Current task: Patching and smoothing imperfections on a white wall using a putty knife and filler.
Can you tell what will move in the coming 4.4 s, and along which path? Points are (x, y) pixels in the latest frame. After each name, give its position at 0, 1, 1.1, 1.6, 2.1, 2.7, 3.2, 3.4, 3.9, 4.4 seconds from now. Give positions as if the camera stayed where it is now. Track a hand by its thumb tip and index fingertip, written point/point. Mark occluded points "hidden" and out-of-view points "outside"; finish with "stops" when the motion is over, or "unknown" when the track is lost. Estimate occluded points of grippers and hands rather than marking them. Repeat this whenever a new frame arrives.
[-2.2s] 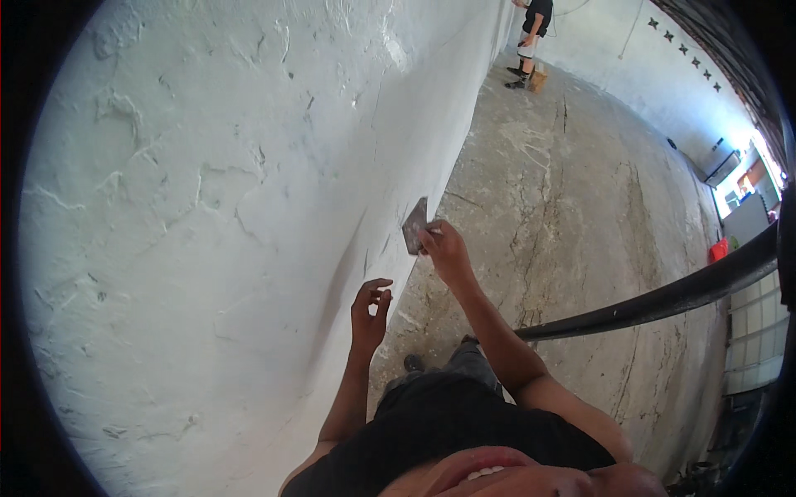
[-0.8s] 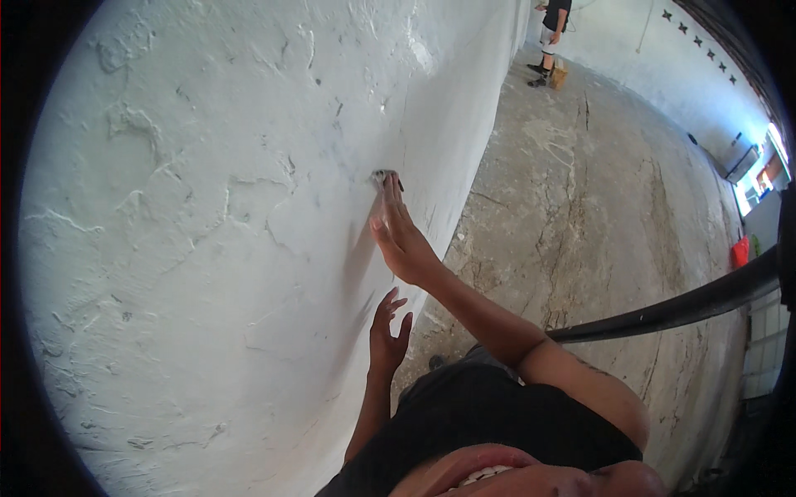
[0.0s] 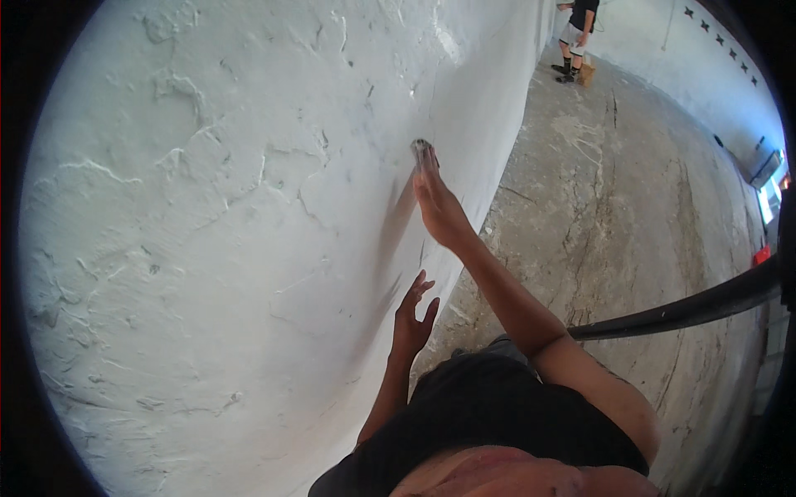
small flat gray sanding pad: (424, 152) (409, 120) (407, 122) (412, 80) (432, 101) (455, 88) (447, 45) (439, 58) (441, 55) (422, 183)
left hand: (438, 300)/(422, 273) (432, 309)/(423, 285) (433, 310)/(423, 284) (429, 314)/(423, 300) (441, 313)/(422, 284) (436, 317)/(429, 302) (438, 314)/(431, 297) (437, 313)/(432, 299) (444, 314)/(438, 297) (460, 316)/(452, 296)
right hand: (417, 177)/(430, 147) (404, 153)/(412, 118) (409, 148)/(411, 121) (423, 101)/(421, 87) (438, 120)/(438, 109) (450, 106)/(452, 94) (447, 77)/(451, 48) (443, 83)/(447, 57) (432, 88)/(444, 58) (412, 218)/(427, 182)

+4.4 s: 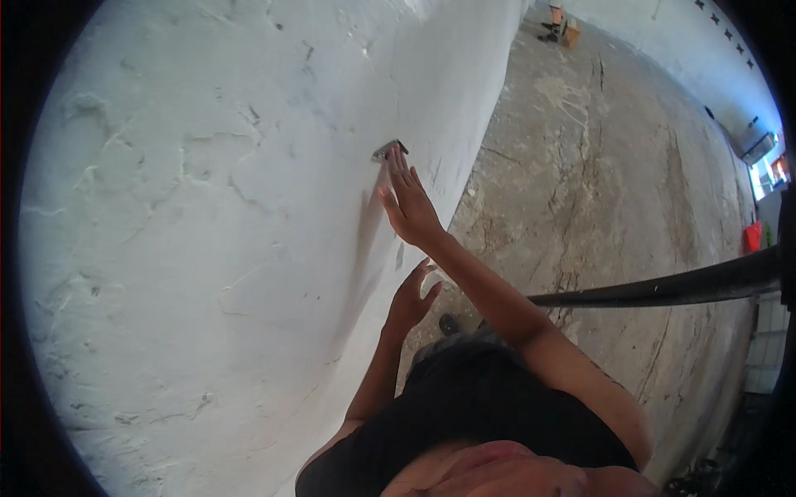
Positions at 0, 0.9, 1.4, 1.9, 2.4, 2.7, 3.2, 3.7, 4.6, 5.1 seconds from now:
small flat gray sanding pad: (391, 150) (391, 113) (386, 111) (410, 87) (390, 101) (398, 126) (410, 113) (382, 161) (413, 154) (427, 152)
left hand: (441, 287)/(432, 266) (439, 303)/(430, 284) (444, 293)/(436, 273) (443, 291)/(434, 271) (440, 299)/(429, 279) (447, 297)/(436, 277) (438, 299)/(429, 279) (419, 304)/(413, 285) (429, 292)/(422, 273) (441, 285)/(432, 269)
right hand: (381, 188)/(397, 149) (377, 149)/(396, 119) (367, 142)/(387, 113) (397, 101)/(402, 95) (381, 123)/(393, 101) (385, 154)/(403, 118) (399, 134)/(408, 121) (362, 166)/(377, 154) (408, 157)/(406, 157) (425, 154)/(414, 171)

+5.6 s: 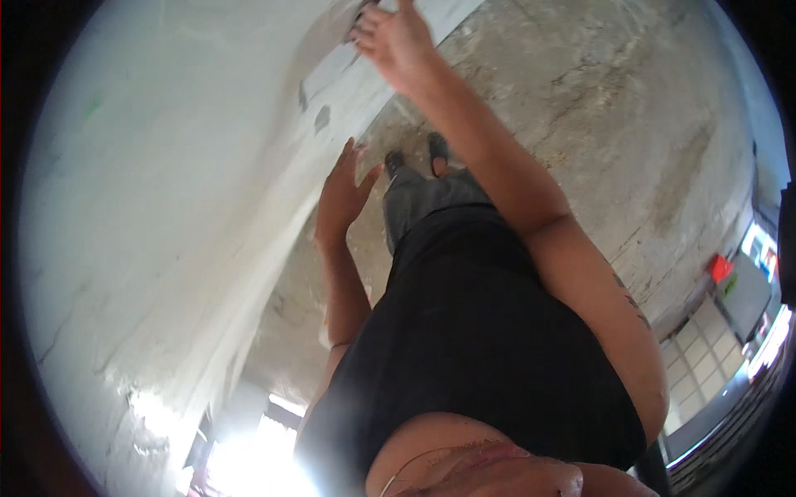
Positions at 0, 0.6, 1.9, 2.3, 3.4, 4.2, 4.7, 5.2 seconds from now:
small flat gray sanding pad: (361, 17) (361, 36) (381, 29) (388, 25) (416, 14) (396, 41) (381, 33) (385, 31)
left hand: (377, 170)/(362, 147) (366, 168)/(346, 151) (372, 161)/(352, 143) unknown
right hand: outside/(366, 10) outside/(386, 11) outside/(389, 21) outside/(400, 24) outside/(404, 7) (420, 22)/(391, 36) (392, 17)/(382, 27) (385, 25)/(383, 29)

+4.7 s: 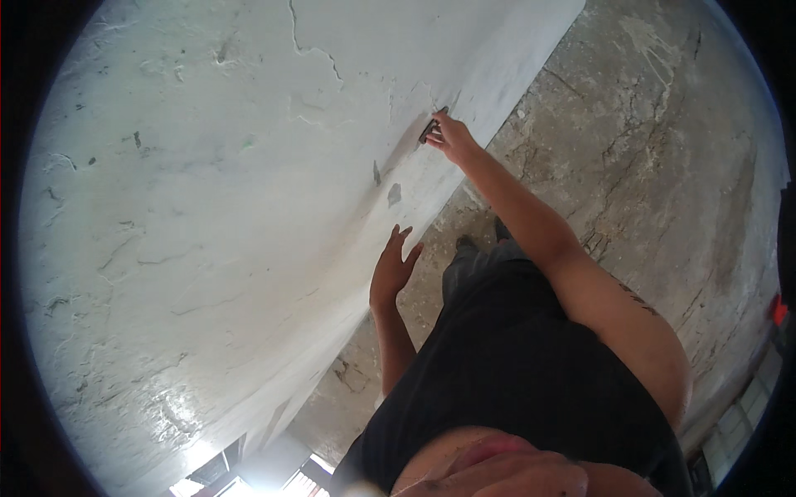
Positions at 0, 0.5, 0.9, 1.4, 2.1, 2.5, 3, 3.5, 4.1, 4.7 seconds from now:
small flat gray sanding pad: (432, 125) (435, 123) (455, 182) (446, 164) (434, 142) (408, 138) (382, 121) (378, 119) (389, 118) (404, 89)
left hand: (423, 246)/(409, 228) (424, 241)/(416, 220) (434, 181)/(452, 172) (439, 168)/(446, 166) (426, 146)/(427, 146) (395, 135)/(401, 127) (366, 135)/(380, 115) (350, 140)/(367, 115) (367, 134)/(378, 115) (393, 106)/(389, 108)
right hand: (437, 110)/(433, 120) (434, 117)/(434, 121) (462, 176)/(462, 177) (528, 312)/(533, 277) (610, 318)/(619, 263) (600, 282)/(612, 244) (606, 268)/(618, 232) (607, 270)/(620, 233) (601, 265)/(613, 231) (604, 285)/(619, 240)

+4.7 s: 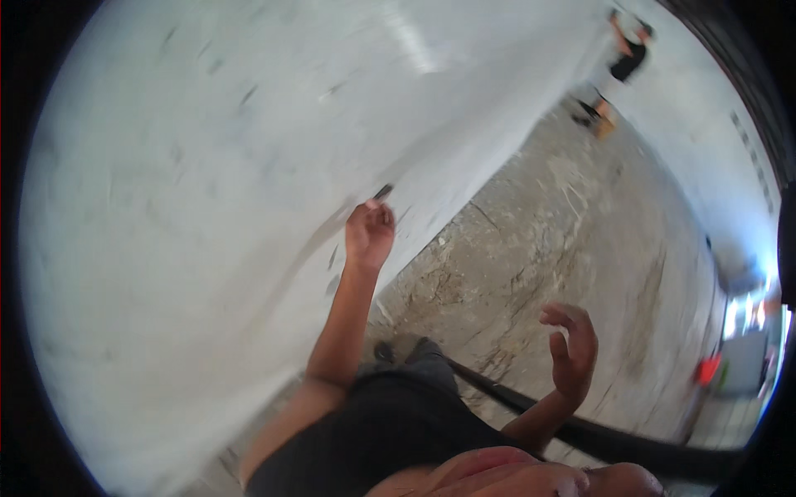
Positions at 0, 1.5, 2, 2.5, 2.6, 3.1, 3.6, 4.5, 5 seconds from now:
small flat gray sanding pad: (382, 194) (373, 200) (382, 195) (393, 188) (387, 189) (391, 194) (385, 198) (362, 203) (384, 193)
left hand: (369, 205)/(365, 206) (365, 205)/(365, 204) (374, 198)/(377, 195) (380, 195)/(382, 184) (374, 200)/(378, 188) (378, 195)/(387, 186) (373, 198)/(384, 189) (348, 217)/(357, 203) (376, 200)/(380, 189)

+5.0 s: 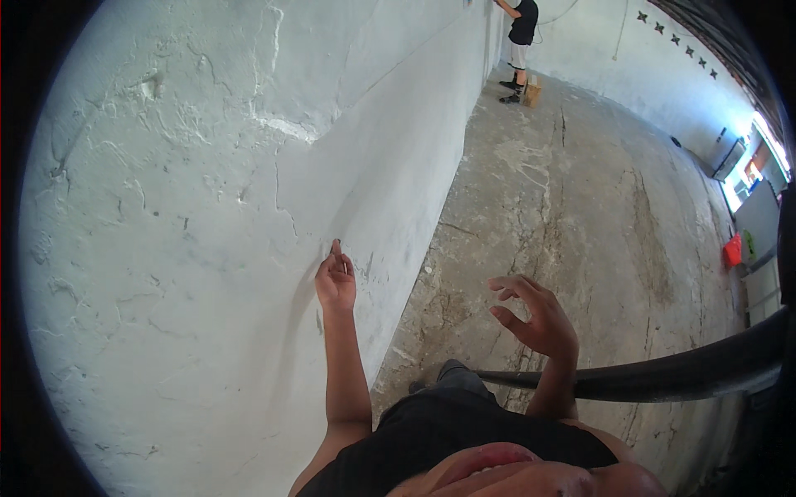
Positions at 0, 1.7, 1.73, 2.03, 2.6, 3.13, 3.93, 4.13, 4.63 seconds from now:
small flat gray sanding pad: (337, 248) (318, 281) (318, 279) (338, 264) (336, 264) (335, 274) (374, 323) (371, 330) (373, 338)
left hand: (331, 257)/(332, 246) (309, 290)/(316, 276) (311, 287)/(318, 274) (328, 267)/(328, 262) (331, 275)/(337, 264) (330, 282)/(336, 272) (372, 326)/(378, 325) (374, 341)/(378, 342) (370, 355)/(372, 350)
right hand: (494, 311)/(497, 284) (499, 302)/(498, 275) (499, 302)/(498, 276) (489, 317)/(488, 292) (451, 328)/(454, 315) (450, 364)/(454, 363) (418, 331)/(414, 341) (379, 323)/(375, 337) (378, 336)/(375, 342)

